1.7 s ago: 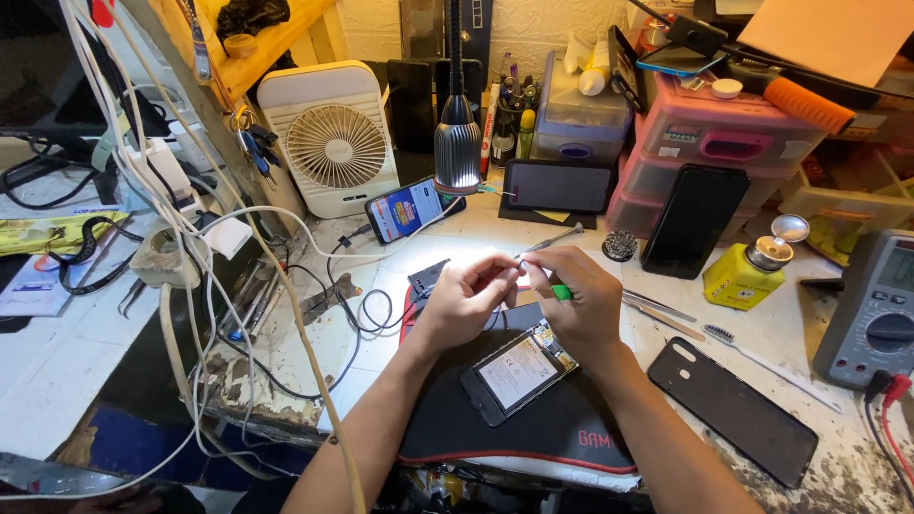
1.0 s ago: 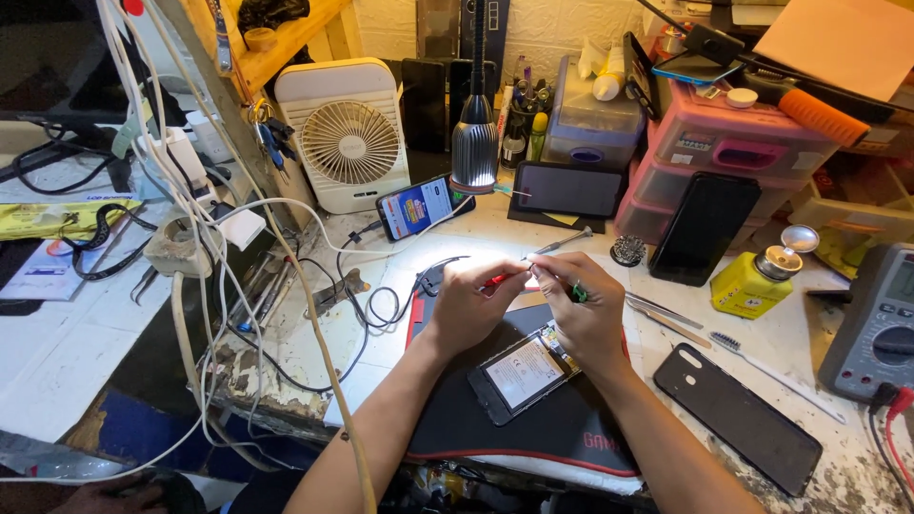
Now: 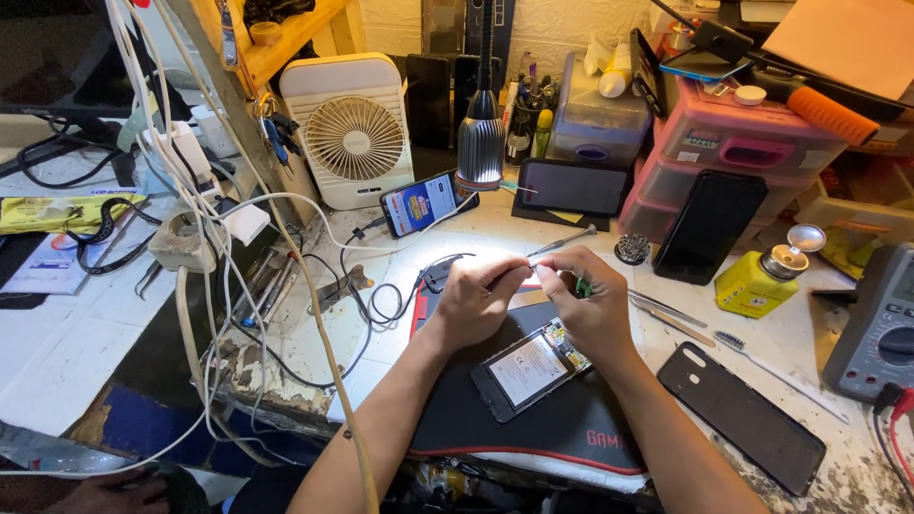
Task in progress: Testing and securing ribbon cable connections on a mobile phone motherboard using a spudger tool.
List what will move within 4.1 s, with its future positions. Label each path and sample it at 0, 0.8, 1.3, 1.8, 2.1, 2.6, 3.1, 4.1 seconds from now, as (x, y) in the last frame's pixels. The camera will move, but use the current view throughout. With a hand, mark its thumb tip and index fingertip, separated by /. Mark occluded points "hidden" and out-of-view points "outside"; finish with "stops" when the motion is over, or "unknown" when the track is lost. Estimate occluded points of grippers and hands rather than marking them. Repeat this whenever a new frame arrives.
green utility knife: (581, 286) (585, 263) (542, 270) (540, 271) (538, 270) (537, 273) (542, 272) (557, 274)
thin black cable with test leads: (527, 266) (508, 252) (512, 251) (511, 250) (511, 252) (512, 255) (514, 256) (532, 277)
left hand: (523, 266)/(534, 276) (514, 246)/(529, 254) (510, 247)/(525, 247) (509, 248)/(520, 268) (511, 249)/(516, 278) (516, 253)/(527, 269) (516, 252)/(527, 268) (526, 287)/(521, 299)
right hand: (540, 267)/(535, 262) (567, 262)/(569, 225) (537, 278)/(531, 248) (535, 277)/(530, 250) (535, 279)/(529, 253) (534, 280)/(530, 258) (539, 277)/(529, 255) (548, 278)/(547, 271)

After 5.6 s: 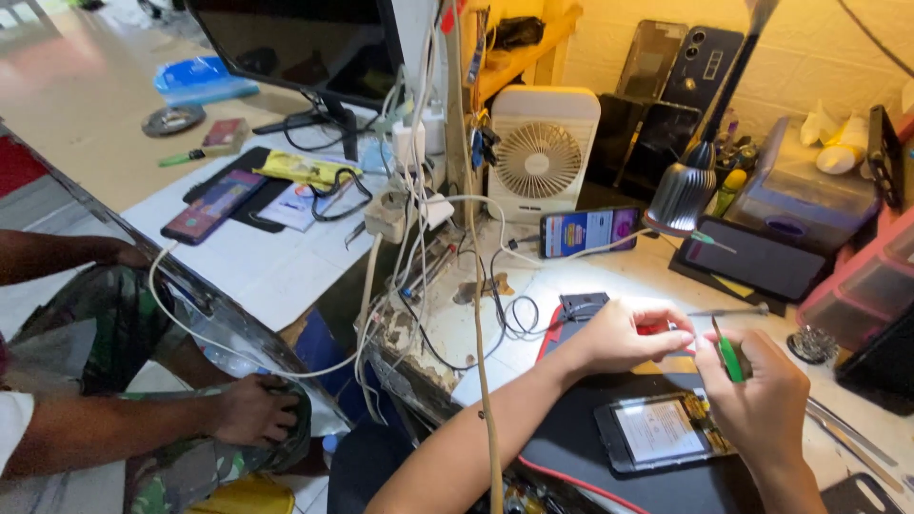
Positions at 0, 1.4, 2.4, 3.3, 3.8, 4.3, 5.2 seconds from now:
green utility knife: (728, 356) (714, 380) (749, 362) (765, 374) (775, 372) (774, 364) (790, 363)
thin black cable with test leads: (691, 340) (682, 353) (707, 336) (698, 339) (703, 341) (704, 340) (737, 336)
left hand: (687, 341)/(692, 343) (685, 365)/(684, 364) (698, 340)/(711, 335) (660, 328)/(641, 281) (142, 309)/(148, 292) (118, 272)/(150, 255) (734, 342)/(743, 341)
right hand: (704, 345)/(703, 345) (699, 380)/(680, 362) (722, 334)/(704, 347) (716, 346)/(716, 346) (723, 348)/(721, 351) (722, 345)/(717, 347) (743, 347)/(745, 338)

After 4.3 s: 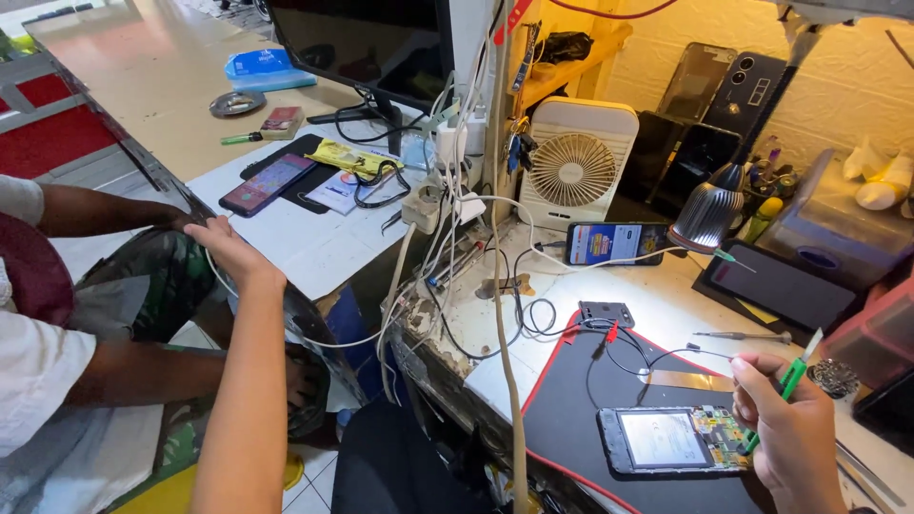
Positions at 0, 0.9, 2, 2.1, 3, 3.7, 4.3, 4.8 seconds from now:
green utility knife: (785, 385) (802, 386) (777, 389) (773, 389) (766, 395) (762, 393) (774, 391) (779, 398)
thin black cable with test leads: (717, 356) (750, 354) (736, 368) (735, 371) (730, 375) (725, 371) (730, 357) (732, 364)
left hand: (185, 229)/(210, 218) (746, 359)/(755, 360) (729, 367)/(738, 364) (727, 368)/(736, 366) (728, 372)/(737, 376) (728, 369)/(730, 372) (725, 357)/(728, 361) (725, 356)/(728, 374)
right hand: (735, 362)/(730, 364) (756, 366)/(758, 357) (754, 358)/(736, 368) (751, 359)/(735, 373) (739, 361)/(737, 377) (735, 362)/(738, 379) (747, 358)/(740, 358) (749, 364)/(739, 365)

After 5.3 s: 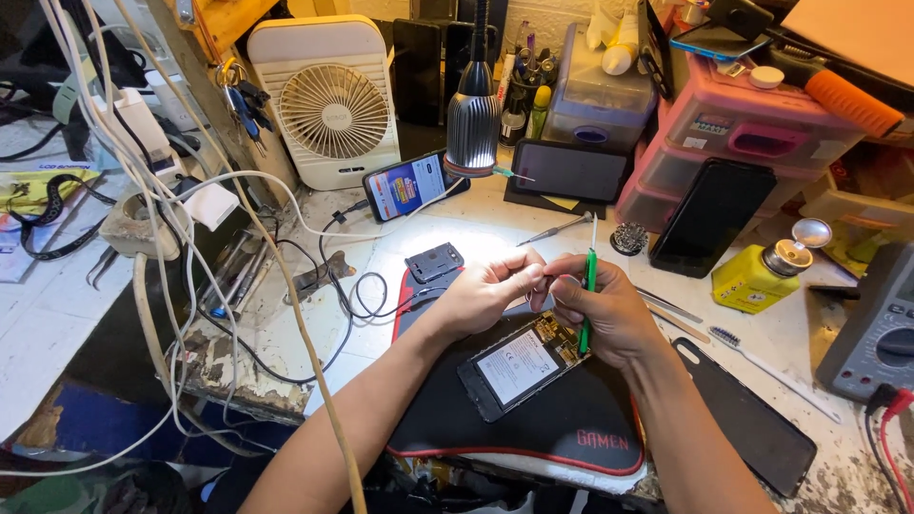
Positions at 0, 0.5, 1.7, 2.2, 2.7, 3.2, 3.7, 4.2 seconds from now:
green utility knife: (588, 286) (585, 286) (567, 270) (555, 257) (572, 253) (591, 263) (571, 273) (572, 255)
thin black cable with test leads: (544, 273) (539, 267) (542, 264) (527, 254) (533, 244) (535, 249) (537, 251) (540, 244)
left hand: (544, 270)/(549, 292) (541, 259)/(546, 286) (541, 266)/(543, 277) (534, 258)/(538, 274) (530, 255)/(536, 265) (527, 253)/(538, 259) (532, 257)/(543, 258) (536, 258)/(548, 272)
right hand: (550, 284)/(546, 272) (543, 281)/(542, 264) (562, 261)/(552, 260) (560, 253)/(553, 243) (553, 239)/(548, 240) (555, 259)/(548, 245) (550, 262)/(539, 254) (558, 244)/(550, 244)

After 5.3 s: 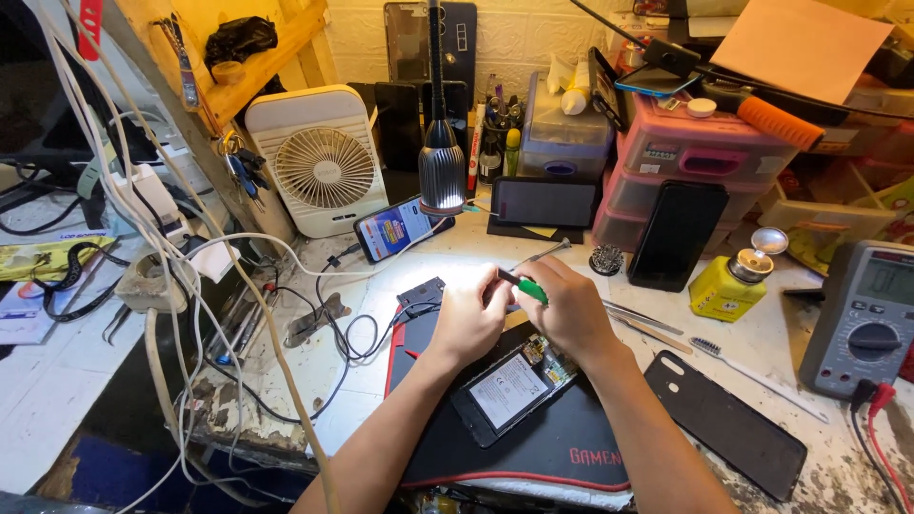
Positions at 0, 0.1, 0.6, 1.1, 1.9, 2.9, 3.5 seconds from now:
green utility knife: (527, 287) (529, 288) (540, 291) (552, 278) (552, 272) (619, 372) outside
thin black cable with test leads: (503, 278) (503, 280) (514, 288) (522, 272) (524, 267) (462, 260) (475, 268)
left hand: (505, 288)/(513, 292) (504, 292)/(519, 286) (519, 289)/(536, 290) (522, 275)/(538, 280) (521, 272)/(537, 277) (458, 261)/(469, 266) (472, 270)/(484, 272)
right hand: (523, 288)/(514, 273) (522, 291)/(513, 272) (517, 277)/(523, 282) (529, 264)/(527, 279) (540, 263)/(541, 289) (575, 355)/(552, 364) outside

